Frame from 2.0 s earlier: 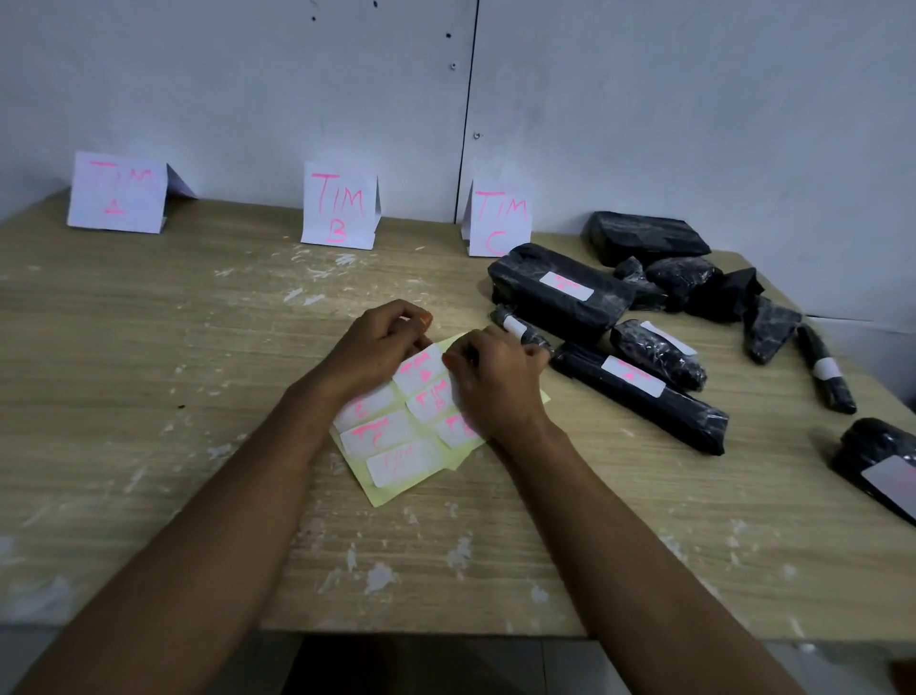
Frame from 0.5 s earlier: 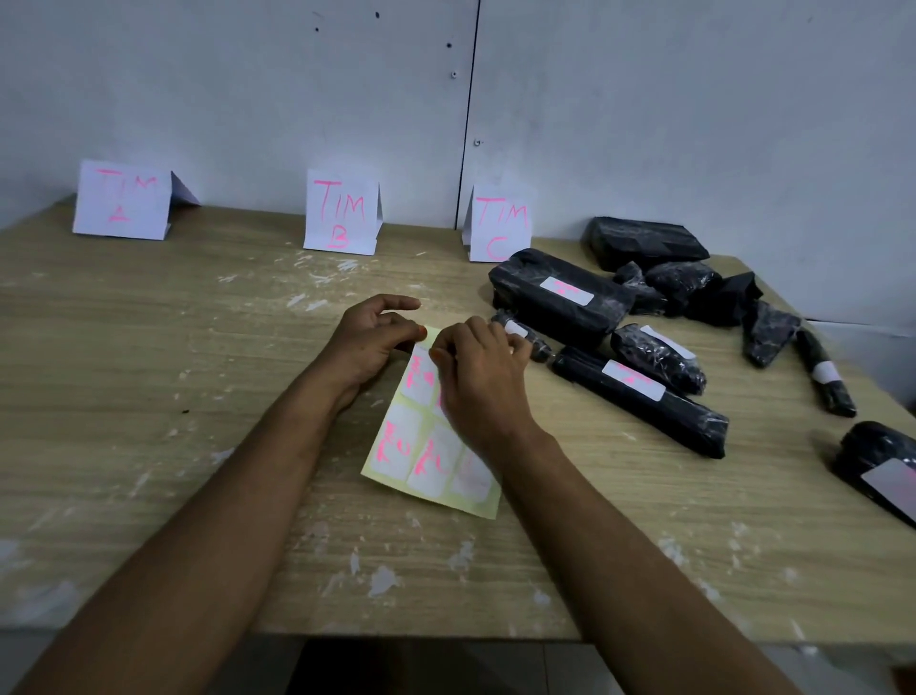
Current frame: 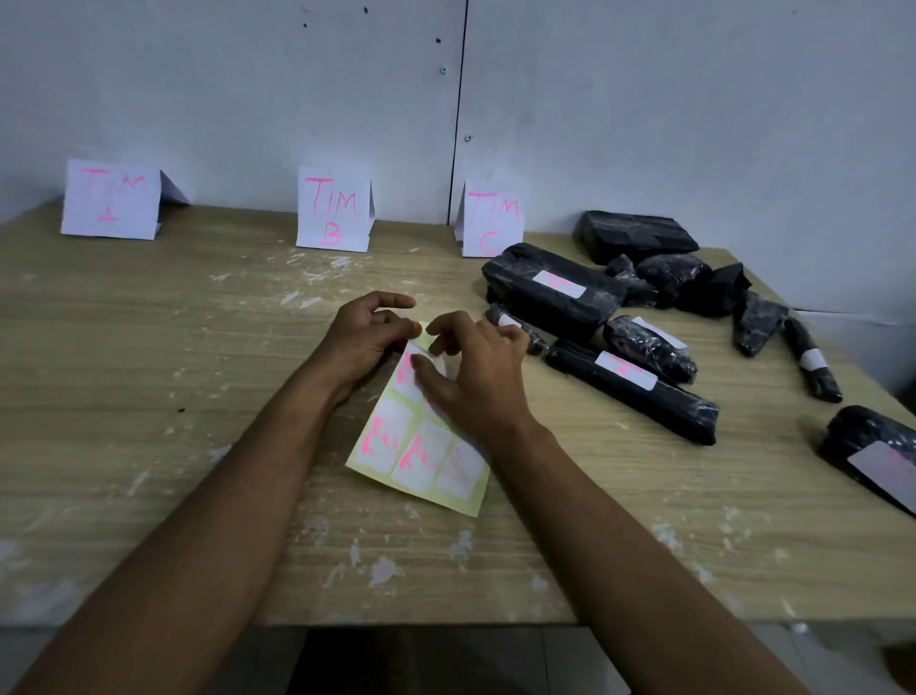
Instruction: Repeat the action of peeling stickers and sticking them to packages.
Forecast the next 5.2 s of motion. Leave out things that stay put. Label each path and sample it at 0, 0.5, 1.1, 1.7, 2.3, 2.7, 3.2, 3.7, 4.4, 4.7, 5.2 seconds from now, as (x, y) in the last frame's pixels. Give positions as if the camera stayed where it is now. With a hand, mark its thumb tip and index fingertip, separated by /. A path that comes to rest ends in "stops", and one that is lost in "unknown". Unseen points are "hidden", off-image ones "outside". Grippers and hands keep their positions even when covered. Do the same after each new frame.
yellow sticker backing sheet: (429, 423) (442, 414) (437, 407) (441, 405) (441, 397) (430, 398) stops
white sticker with pink writing: (411, 373) (421, 372) (415, 364) (414, 358) (434, 340) (459, 331) (490, 328) (620, 345) (769, 363) (739, 354) (712, 339)
left hand: (416, 331)/(415, 309) (431, 329)/(430, 312) (419, 329)/(420, 305) (417, 326)/(413, 304) (415, 335)/(418, 323) (413, 330)/(418, 332) (450, 323)/(457, 315) (609, 336)/(604, 342) (738, 357)/(756, 351) (721, 347)/(740, 343) (696, 344)/(706, 333)
right hand: (417, 354)/(429, 334) (438, 339)/(433, 341) (430, 340)/(425, 341) (432, 340)/(424, 341) (460, 327)/(453, 325) (464, 328)/(470, 323) (474, 335)/(500, 317) (616, 342)/(639, 342) (787, 357)/(803, 352) (805, 361)/(806, 337) (741, 354)/(752, 327)

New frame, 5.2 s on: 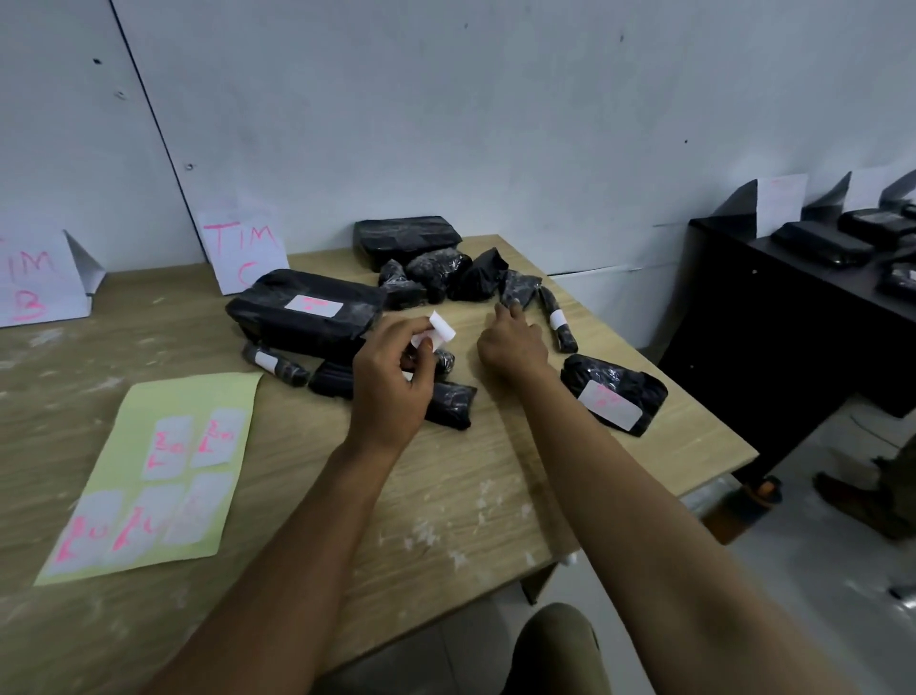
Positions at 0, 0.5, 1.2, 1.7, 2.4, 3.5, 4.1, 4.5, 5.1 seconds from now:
white sticker with pink writing: (434, 331) (427, 340) (424, 355) (427, 350) (424, 349) (425, 346) (423, 345) (425, 348) (418, 360)
flat tapered black package: (518, 291) (525, 312) (525, 317) (519, 315) (518, 302) (518, 308) (516, 308) (490, 320) (499, 367)
left hand: (421, 339)/(427, 327) (415, 346)/(423, 337) (415, 359)/(426, 352) (418, 357)/(427, 352) (418, 354)/(425, 345) (417, 353)/(424, 345) (416, 351)/(422, 343) (416, 355)/(423, 353) (409, 369)/(417, 363)
right hand: (493, 330)/(501, 303) (494, 343)/(497, 346) (476, 346)/(480, 341) (459, 331)/(480, 329) (460, 315)/(480, 289) (474, 319)/(492, 299) (473, 326)/(495, 310) (494, 347)/(490, 332) (499, 411)/(489, 382)

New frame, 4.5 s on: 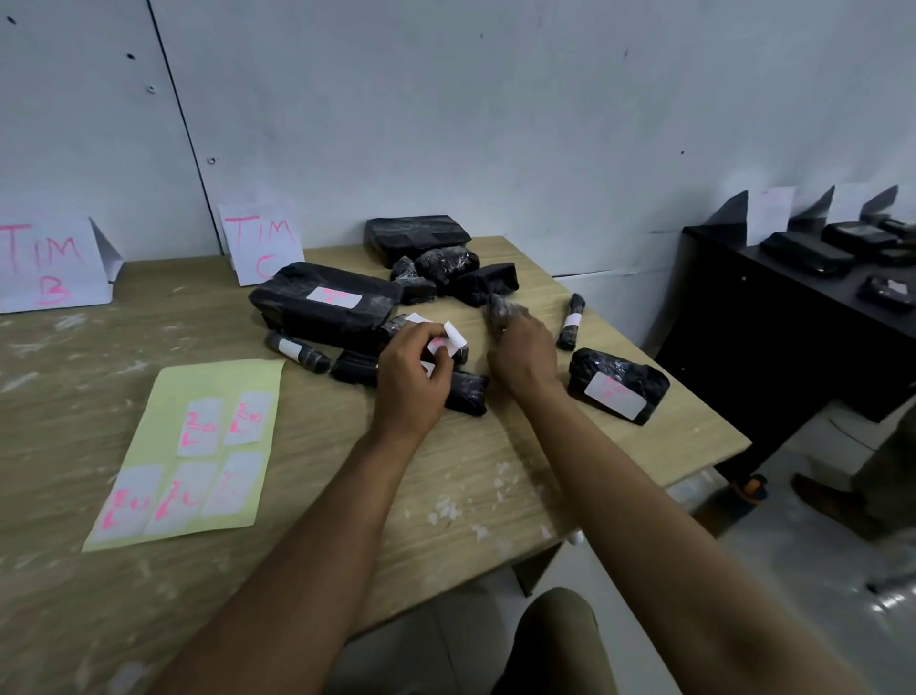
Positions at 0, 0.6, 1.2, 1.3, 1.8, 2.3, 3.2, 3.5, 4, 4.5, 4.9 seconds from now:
white sticker with pink writing: (448, 340) (443, 350) (439, 350) (440, 352) (431, 358) (358, 368) (365, 430) (369, 421) (381, 434) (376, 450) (376, 453)
flat tapered black package: (504, 317) (515, 362) (521, 378) (523, 384) (532, 437) (450, 484) (363, 473) (363, 473) (363, 473) (371, 468) (374, 468)
left hand: (440, 346)/(446, 344) (434, 358)/(442, 353) (431, 360)/(440, 351) (433, 360)/(440, 352) (421, 365)/(431, 352) (348, 378)/(359, 370) (363, 428)/(373, 403) (352, 419)/(339, 377) (363, 425)/(338, 382) (362, 443)/(342, 387) (363, 446)/(354, 397)
right hand: (509, 342)/(504, 328) (516, 401)/(506, 374) (521, 414)/(515, 388) (524, 421)/(516, 395) (504, 476)/(512, 449) (399, 494)/(412, 467) (385, 415)/(394, 406) (395, 406)/(397, 400) (411, 410)/(408, 412) (398, 423)/(410, 403) (393, 431)/(408, 405)

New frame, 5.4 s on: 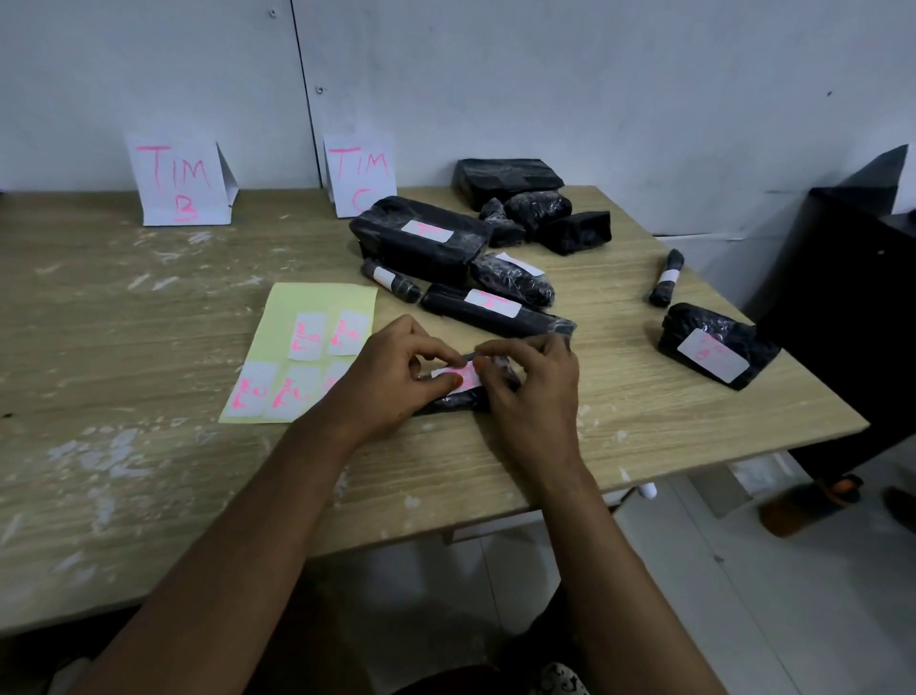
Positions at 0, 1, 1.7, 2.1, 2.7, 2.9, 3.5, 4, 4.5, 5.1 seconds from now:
white sticker with pink writing: (457, 377) (462, 376) (467, 378) (469, 373) (507, 353) (515, 349) (520, 345) (519, 347) (519, 348) (568, 344)
flat tapered black package: (461, 390) (464, 386) (465, 388) (470, 383) (504, 362) (513, 357) (516, 352) (516, 354) (517, 356) (566, 352)
shiny oval black package: (512, 279) (512, 279) (512, 279) (512, 279) (514, 270) (553, 268) (621, 253) (634, 264) stops
long narrow black package: (497, 314) (497, 314) (497, 314) (497, 314) (497, 314) (497, 314) (497, 314) (502, 306) (554, 309) (637, 329)
left hand: (462, 379)/(469, 359) (473, 389)/(468, 362) (455, 399)/(437, 380) (456, 388)/(441, 376) (488, 363)/(474, 355) (496, 359)/(484, 351) (498, 358)/(488, 348) (496, 356)/(488, 348) (503, 366)/(490, 349) (543, 349)/(543, 333)
right hand: (478, 359)/(477, 346) (494, 371)/(482, 353) (504, 371)/(488, 355) (504, 358)/(494, 350) (516, 271)/(516, 245) (554, 271)/(549, 244) (622, 260)/(629, 257) (510, 300)/(516, 294) (554, 305)/(594, 310) (636, 331)/(681, 317)

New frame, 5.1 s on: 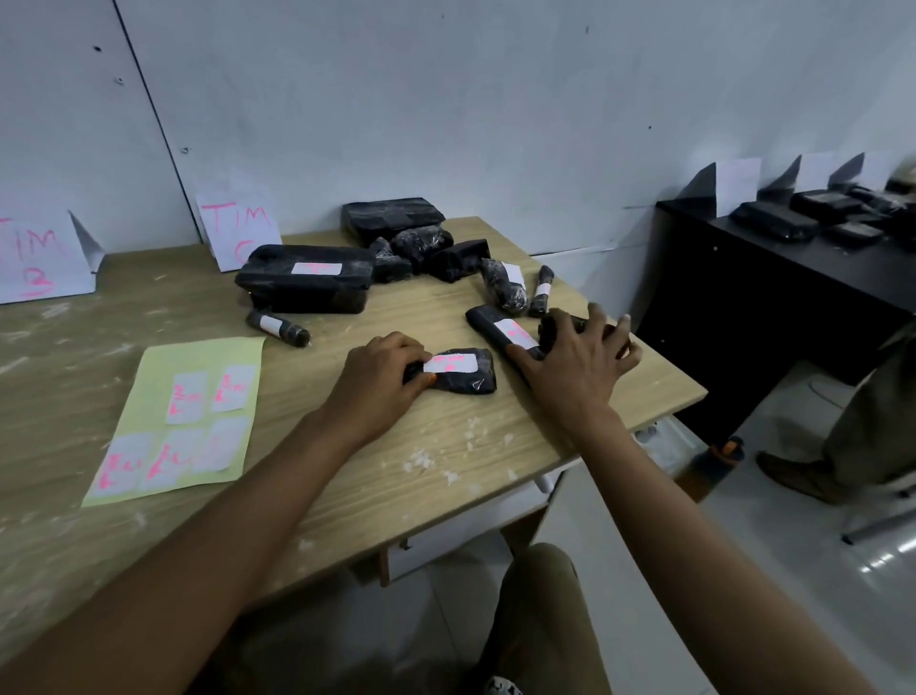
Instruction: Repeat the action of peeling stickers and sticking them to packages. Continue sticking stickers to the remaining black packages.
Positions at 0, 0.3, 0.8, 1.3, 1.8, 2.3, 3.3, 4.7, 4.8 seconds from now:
white sticker with pink writing: (451, 364) (482, 352) (512, 351) (510, 351) (511, 348) (520, 354) stops
flat tapered black package: (451, 371) (481, 361) (508, 358) (507, 358) (508, 353) (516, 357) stops
long narrow black package: (515, 341) (528, 336) (539, 338) (537, 335) (541, 332) (550, 346) stops
small matte black package: (458, 259) (458, 259) (458, 259) (458, 259) (458, 259) (458, 259) (458, 259) (437, 274) (432, 281)
chunky black package with large label: (587, 338) (598, 336) (610, 338) (616, 344) stops
left hand: (432, 372)/(432, 357) (456, 356)/(466, 339) (481, 353)/(496, 339) (494, 347)/(481, 327) (486, 353)/(482, 326) (398, 383)/(403, 378) (379, 397)/(384, 384) stops
right hand: (513, 343)/(550, 325) (530, 339)/(567, 320) (548, 342)/(581, 322) (530, 343)/(551, 322) (530, 334)/(552, 316) (380, 330)/(376, 333) (392, 310)/(406, 283) (429, 277)/(427, 274) (427, 285)/(421, 281)

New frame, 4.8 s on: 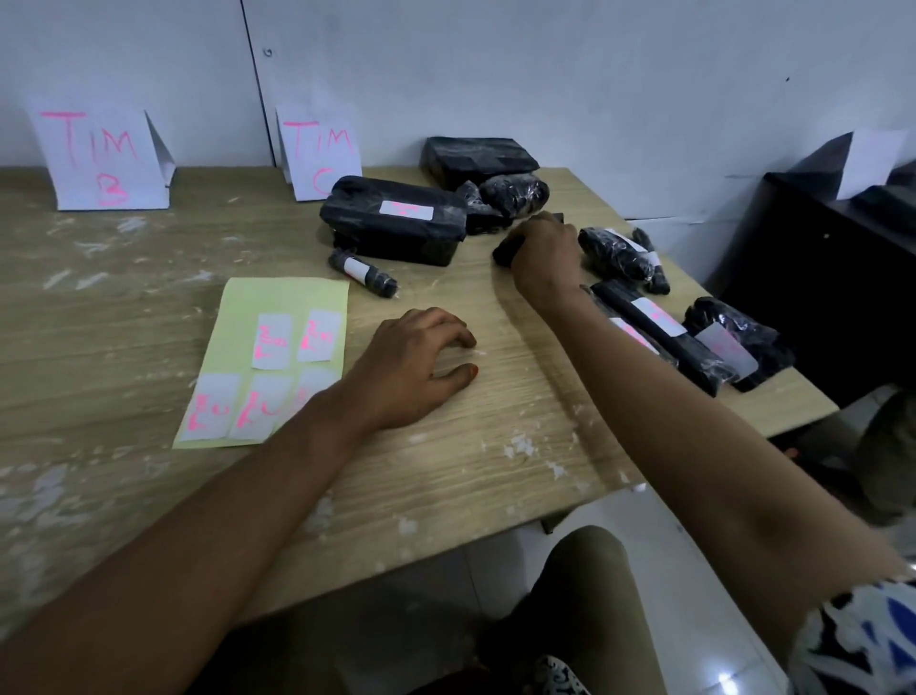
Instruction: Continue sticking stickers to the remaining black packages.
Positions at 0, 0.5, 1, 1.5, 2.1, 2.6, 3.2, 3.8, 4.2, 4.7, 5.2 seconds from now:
small matte black package: (527, 239) (494, 307) (481, 325) (468, 322) (455, 312) (446, 316) (453, 293) stops
left hand: (475, 368)/(471, 346) (465, 363)/(449, 302) (476, 364)/(443, 320) (469, 347)/(445, 318) (460, 347)/(441, 302) (470, 356)/(444, 278) (338, 290)/(337, 268) (234, 311)/(221, 287) (219, 300)/(200, 256) (225, 366)/(254, 322) (265, 395)/(264, 324)
right hand: (525, 243)/(516, 238) (486, 317)/(472, 306) (505, 292)/(520, 287) (495, 299)/(490, 290) (489, 299)/(472, 291) (461, 305)/(447, 302) (474, 298)/(491, 254) (282, 336)/(270, 322) (266, 354)/(268, 339) (239, 368)/(269, 349) (259, 365)/(270, 365)

